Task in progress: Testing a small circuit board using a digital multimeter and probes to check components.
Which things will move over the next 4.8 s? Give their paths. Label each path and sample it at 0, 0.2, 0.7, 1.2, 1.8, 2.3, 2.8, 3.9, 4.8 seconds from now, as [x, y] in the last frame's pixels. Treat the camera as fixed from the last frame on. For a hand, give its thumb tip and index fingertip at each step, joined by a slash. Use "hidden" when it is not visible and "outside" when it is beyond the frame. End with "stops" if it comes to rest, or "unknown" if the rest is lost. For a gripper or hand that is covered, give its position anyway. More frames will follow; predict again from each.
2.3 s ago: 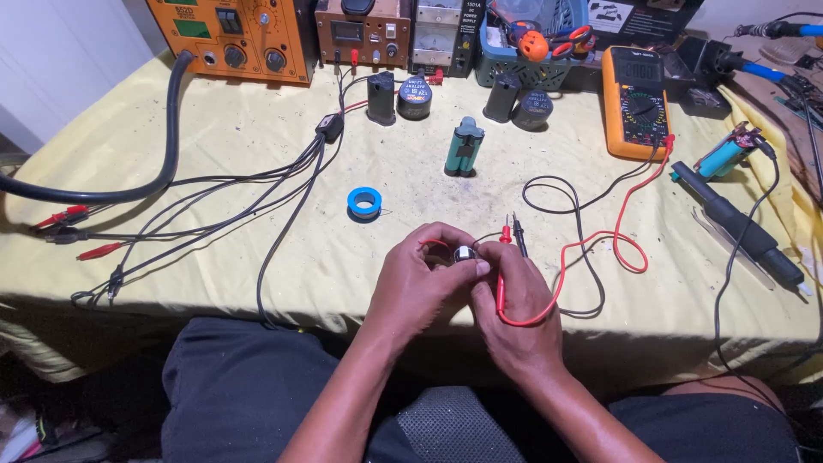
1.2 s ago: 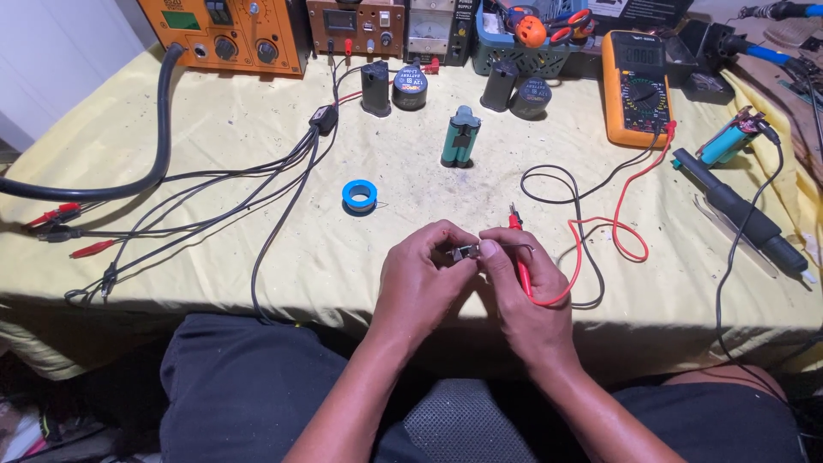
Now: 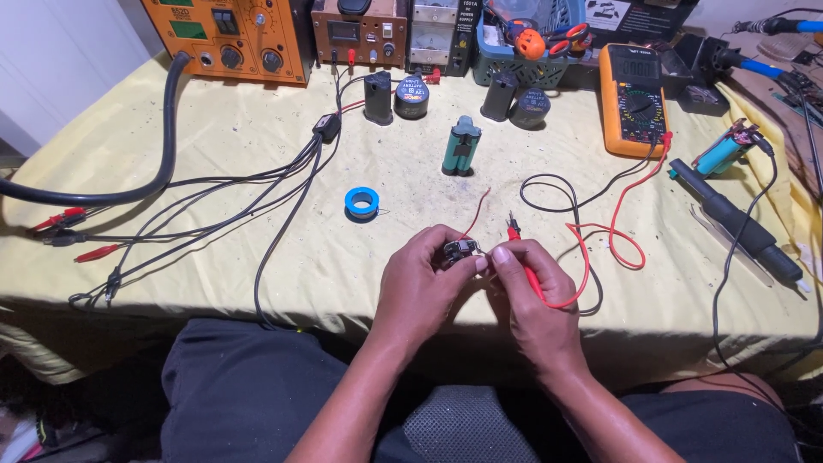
small circuit board with red and black wires: [459, 250] [457, 248] [445, 243] [429, 233] [421, 230] [420, 230] [418, 235] stops
left hand: [479, 263]/[474, 251] [480, 263]/[470, 251] [470, 251]/[461, 247] [452, 235]/[447, 231] [448, 226]/[439, 220] [446, 229]/[438, 222] [444, 233]/[438, 228] stops
right hand: [497, 251]/[484, 259] [496, 250]/[487, 257] [488, 255]/[482, 259] [477, 264]/[474, 264] [476, 264]/[474, 265] [485, 255]/[484, 255] [485, 255]/[485, 258] [487, 262]/[481, 261] [490, 265]/[482, 268]

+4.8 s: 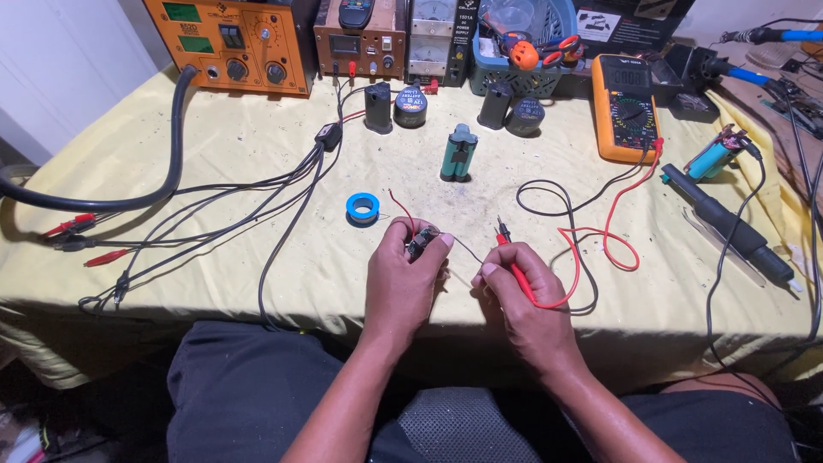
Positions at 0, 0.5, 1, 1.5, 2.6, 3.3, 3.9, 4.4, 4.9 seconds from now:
left hand: [447, 239]/[441, 236] [450, 240]/[444, 240] [452, 240]/[446, 233] [452, 243]/[449, 237] [437, 239]/[420, 207] stops
right hand: [487, 267]/[480, 270] [483, 273]/[476, 276] [481, 278]/[474, 281] [481, 277]/[475, 282] [492, 257]/[483, 243] [481, 264]/[475, 247] [482, 261]/[474, 258] [482, 267]/[477, 267] [481, 275]/[477, 272]

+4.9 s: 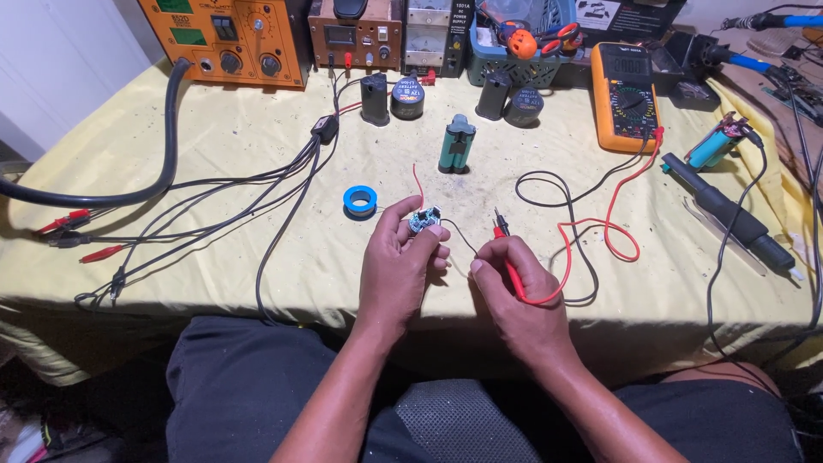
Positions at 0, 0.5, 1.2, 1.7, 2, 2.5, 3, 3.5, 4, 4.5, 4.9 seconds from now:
small circuit board with red and black wires: [424, 220] [427, 215] [422, 207] [426, 195] [428, 197] [424, 196] [427, 196] [434, 201] stops
red multimeter probe: [509, 264] [506, 266] [514, 260] [507, 264] [506, 265] [509, 260] [510, 203] [496, 208] stops
left hand: [439, 231]/[421, 201] [441, 227]/[422, 212] [417, 198]/[414, 196] [444, 205]/[429, 189] [424, 195]/[427, 184] [414, 193]/[418, 183] [414, 194]/[417, 187] [427, 204]/[426, 190] stops
right hand: [481, 267]/[477, 264] [476, 265]/[475, 263] [486, 253]/[482, 240] [479, 261]/[475, 248] [476, 263]/[471, 250] [492, 245]/[478, 221] [494, 200]/[490, 187] [481, 204]/[473, 182] [474, 207]/[466, 189] [477, 210]/[468, 191] [481, 206]/[472, 187]

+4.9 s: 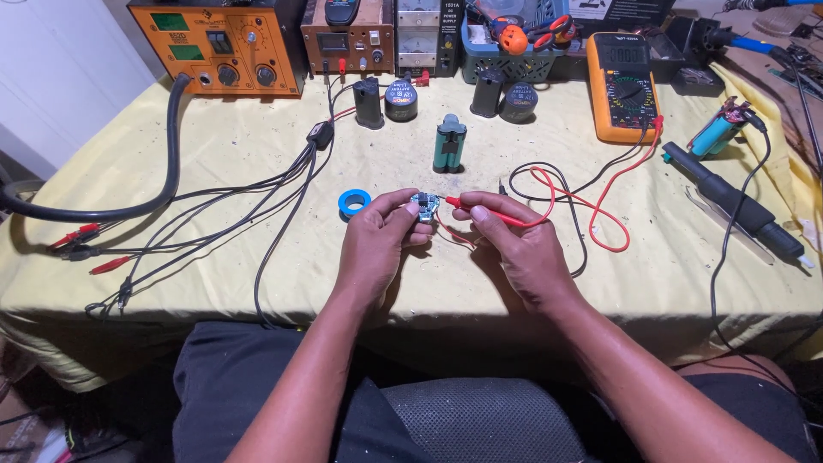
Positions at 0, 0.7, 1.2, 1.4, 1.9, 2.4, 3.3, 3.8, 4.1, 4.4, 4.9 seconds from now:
small circuit board with red and black wires: [426, 206] [427, 206] [428, 207] [428, 207] [428, 207] [430, 207] [431, 208] [427, 204] [432, 204] [437, 208] [454, 202]
red multimeter probe: [482, 211] [482, 211] [483, 212] [483, 212] [483, 212] [482, 212] [483, 212] [491, 211] [505, 201] [480, 196] [500, 202]
right hand: [468, 207]/[459, 188] [467, 208]/[459, 190] [467, 207]/[459, 190] [467, 208]/[457, 191] [466, 208]/[458, 191] [468, 204]/[459, 189] [468, 205]/[459, 191] [467, 211]/[468, 189] [481, 197]/[471, 186] [442, 208]/[448, 186] [460, 205]/[476, 194]

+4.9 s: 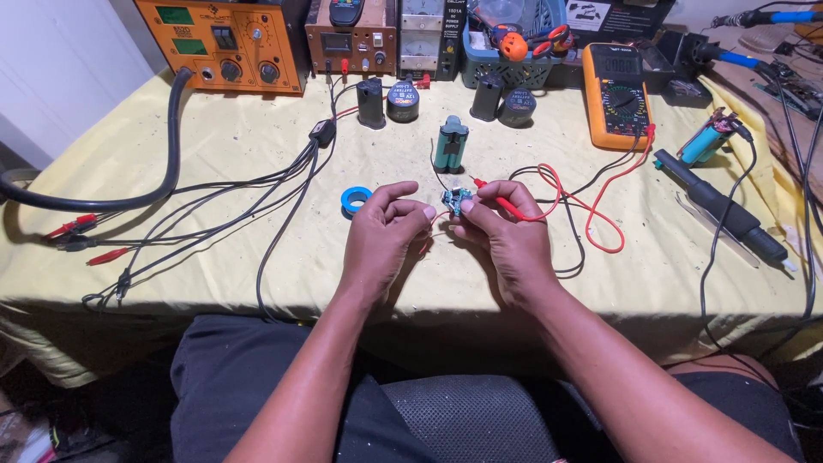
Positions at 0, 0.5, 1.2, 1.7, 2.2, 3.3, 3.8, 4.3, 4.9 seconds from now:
small circuit board with red and black wires: [457, 201] [451, 209] [448, 210] [443, 212] stops
red multimeter probe: [502, 202] [495, 208] [488, 213] [485, 218] [482, 219] stops
left hand: [434, 212]/[418, 187] [442, 220]/[438, 196] [445, 220]/[436, 198] [448, 225]/[438, 200] [446, 224]/[436, 201] [440, 231]/[434, 199] [439, 224]/[433, 197] [443, 224]/[432, 198] [441, 226]/[427, 200]
right hand: [463, 204]/[478, 193] [459, 213]/[473, 199] [450, 218]/[457, 198] [445, 221]/[449, 203] [442, 224]/[448, 208] [446, 225]/[450, 209] [446, 226]/[449, 209] [442, 228]/[444, 202] [444, 234]/[449, 211]

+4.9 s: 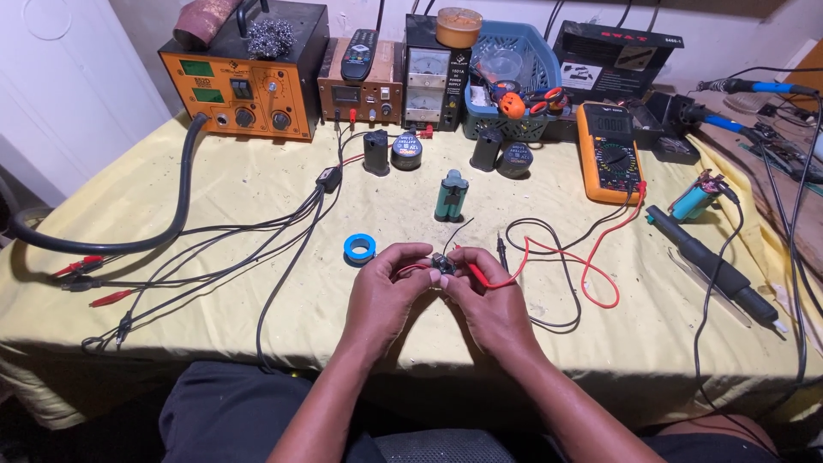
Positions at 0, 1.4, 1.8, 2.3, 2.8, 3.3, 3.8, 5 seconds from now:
left hand: [439, 275]/[426, 247] [440, 266]/[436, 260] [440, 267]/[434, 257] [440, 269]/[434, 260] [442, 269]/[435, 261] [431, 260]/[432, 252] stops

